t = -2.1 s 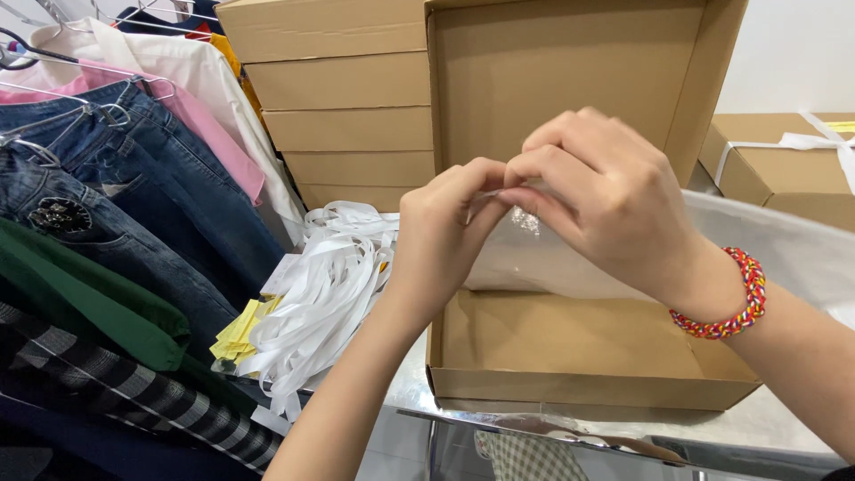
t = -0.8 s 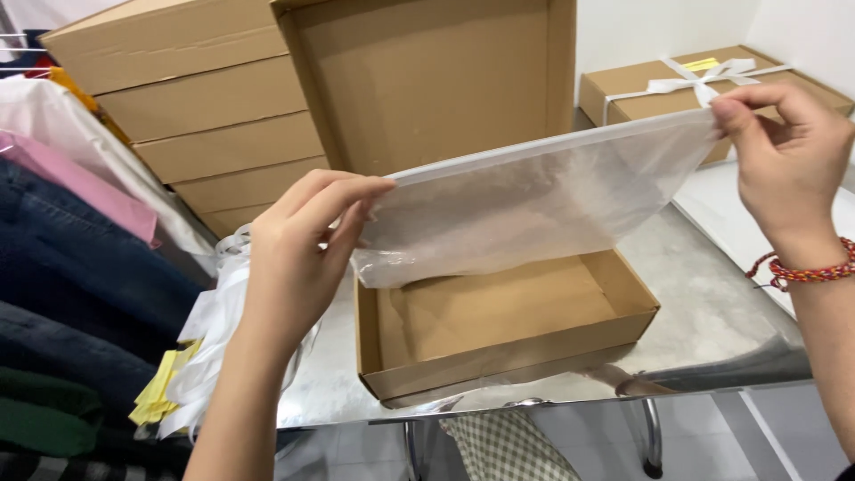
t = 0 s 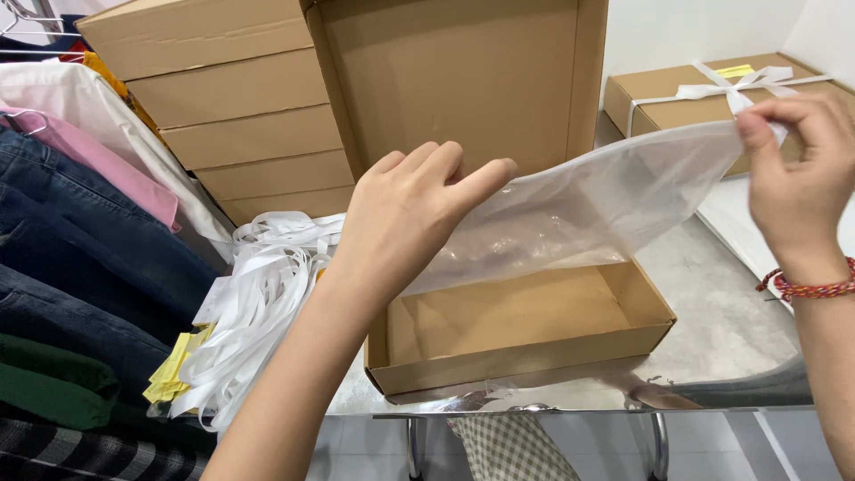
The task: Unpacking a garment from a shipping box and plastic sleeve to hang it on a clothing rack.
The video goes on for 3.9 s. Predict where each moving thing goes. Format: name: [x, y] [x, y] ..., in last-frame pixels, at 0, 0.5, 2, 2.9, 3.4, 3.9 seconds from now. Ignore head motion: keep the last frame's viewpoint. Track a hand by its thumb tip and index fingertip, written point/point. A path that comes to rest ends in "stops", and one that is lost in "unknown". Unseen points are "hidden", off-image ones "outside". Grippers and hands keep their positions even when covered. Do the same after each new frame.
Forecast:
clear plastic zip bag: [568, 214] [538, 240] [579, 231] [598, 308] [521, 343] [535, 336]
tan long-sleeve top: [514, 238] [500, 256] [512, 278] [518, 261] [461, 245] [470, 238]
left hand: [465, 186]/[500, 162] [468, 197]/[488, 166] [465, 241]/[517, 224] [464, 291]/[527, 203] [379, 218]/[400, 212] [408, 238]/[427, 232]
right hand: [744, 114]/[755, 117] [514, 196]/[523, 185] [550, 238]/[551, 228] [514, 304]/[502, 296] [502, 224]/[494, 204] [506, 231]/[489, 211]

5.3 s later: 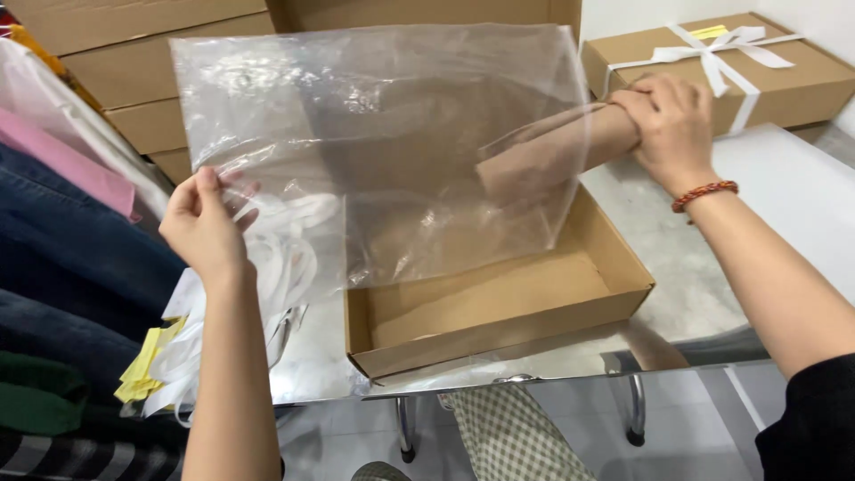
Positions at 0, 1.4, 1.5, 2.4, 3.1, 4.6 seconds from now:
clear plastic zip bag: [381, 150] [22, 395] [22, 395] hidden hidden hidden
tan long-sleeve top: [561, 150] [55, 447] outside outside outside outside
left hand: [203, 171]/[217, 173] outside outside outside outside outside
right hand: [621, 121]/[611, 98] [171, 365]/[149, 409] [169, 458]/outside outside outside outside

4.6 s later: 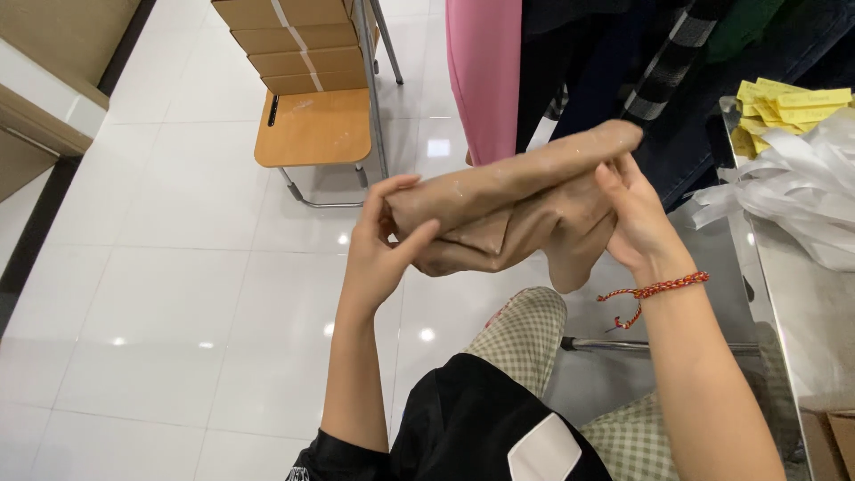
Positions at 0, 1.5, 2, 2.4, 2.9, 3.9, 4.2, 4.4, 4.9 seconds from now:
tan long-sleeve top: [514, 207] [475, 237] [528, 224] [521, 199] [476, 182] [437, 184] [441, 202] [454, 212] [491, 185]
notched silver wire hanger: hidden hidden hidden hidden hidden outside outside outside [560, 67]
left hand: [435, 225]/[413, 179] [436, 210]/[417, 246] [485, 220]/[473, 205] [511, 157]/[500, 156] outside/[393, 5] [434, 25]/[441, 16] [441, 44]/[473, 37] [512, 73]/[510, 60] [537, 58]/[536, 90]
right hand: [597, 167]/[606, 136] [573, 135]/[571, 133] [556, 109]/[542, 120] [583, 37]/[558, 65] outside outside outside [629, 135]/[611, 125] [555, 191]/[561, 149]

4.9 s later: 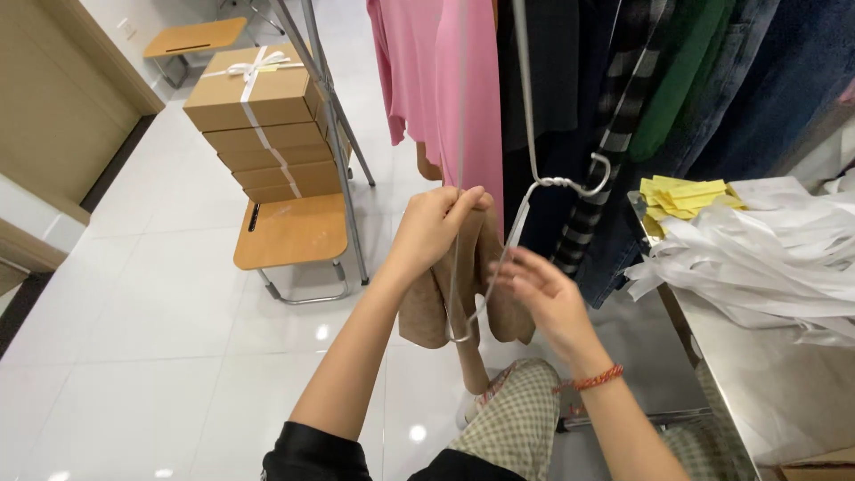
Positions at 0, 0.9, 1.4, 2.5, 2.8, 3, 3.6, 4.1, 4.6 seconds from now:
tan long-sleeve top: [461, 287] [427, 314] [391, 326] [411, 295] [417, 296] [430, 300] [426, 319] [440, 263] [384, 313]
notched silver wire hanger: [501, 187] [615, 142] [528, 152] [457, 225] [471, 221] [478, 224] [468, 172] [492, 22] [373, 133]
left hand: [481, 190]/[485, 209] [435, 239]/[448, 234] [361, 244]/[368, 242] [291, 238]/[301, 231] [292, 238]/[307, 233] [283, 236]/[300, 229] [313, 247]/[325, 244] [320, 201]/[333, 199] [341, 186]/[357, 198]
right hand: [516, 283]/[514, 247] [645, 108]/[628, 128] [560, 109]/[554, 144] [500, 197]/[492, 218] [522, 199]/[519, 213] [522, 209]/[517, 217] [566, 161]/[537, 182] [601, 46]/[578, 57] [472, 99]/[456, 124]

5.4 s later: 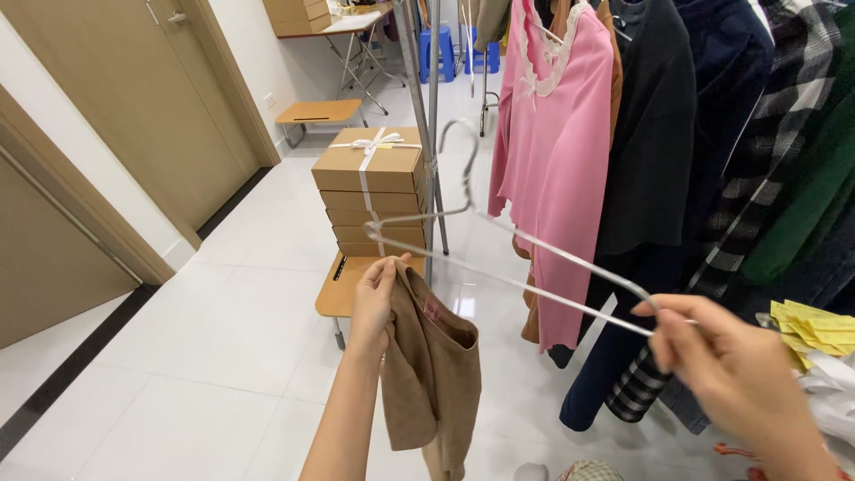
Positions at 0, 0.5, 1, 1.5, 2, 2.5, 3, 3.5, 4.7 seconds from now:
tan long-sleeve top: [430, 374] [434, 343] [436, 337] [450, 333] [429, 339] [421, 334] [438, 321] [438, 312] [478, 404]
notched silver wire hanger: [494, 247] [572, 49] outside [528, 7] stops
thin silver wire hanger: hidden hidden hidden [464, 21] [464, 21] [464, 21] [475, 28] [487, 23] [527, 300]
left hand: [391, 264]/[404, 261] [424, 239]/[437, 244] [423, 228]/[436, 233] [432, 227]/[445, 232] [412, 234]/[428, 239] [414, 237]/[429, 243] [423, 235]/[442, 240] [419, 242]/[437, 246] [499, 325]/[500, 329]
right hand: [664, 325]/[638, 312] [622, 75]/[606, 77] outside/[567, 5] [467, 75]/[493, 33] [467, 121]/[486, 85] [510, 52]/[534, 3] [541, 73]/[556, 33] [527, 48]/[544, 67] [563, 321]/[540, 302]

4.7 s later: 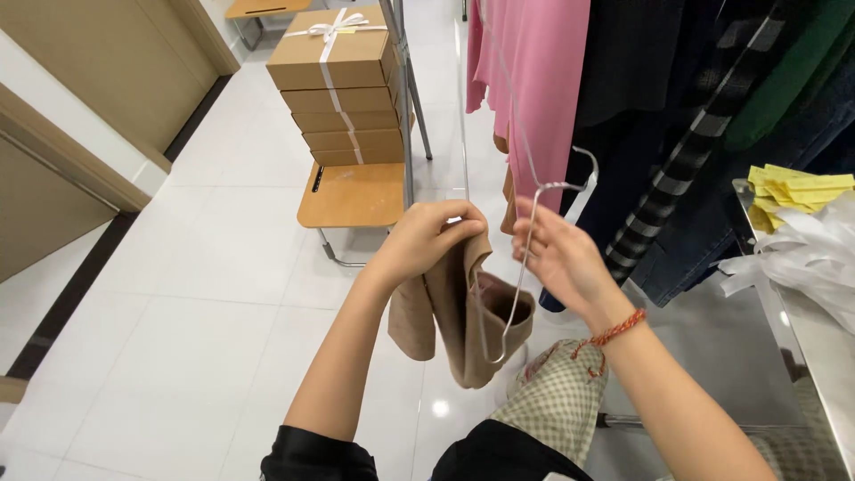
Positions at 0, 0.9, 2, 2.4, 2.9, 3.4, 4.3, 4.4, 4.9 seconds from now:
tan long-sleeve top: [461, 307] [469, 285] [478, 299] [466, 282] [451, 273] [475, 243] [388, 25] [391, 19] [410, 145]
thin silver wire hanger: [508, 194] [529, 230] [523, 220] [448, 211] [410, 189] [398, 67] outside outside hidden
left hand: [478, 227]/[479, 231] [420, 205]/[427, 208] [418, 237]/[402, 237] [364, 218]/[362, 217] [340, 192]/[343, 187] [378, 132]/[359, 100] [356, 136]/[361, 118] [375, 142]/[384, 124] [693, 306]/[677, 305]
right hand: [546, 217]/[522, 201] [585, 211]/[558, 233] [534, 190]/[516, 212] [531, 235]/[525, 193] [585, 264]/[580, 278] [552, 181]/[528, 181] outside outside [674, 232]/[644, 215]

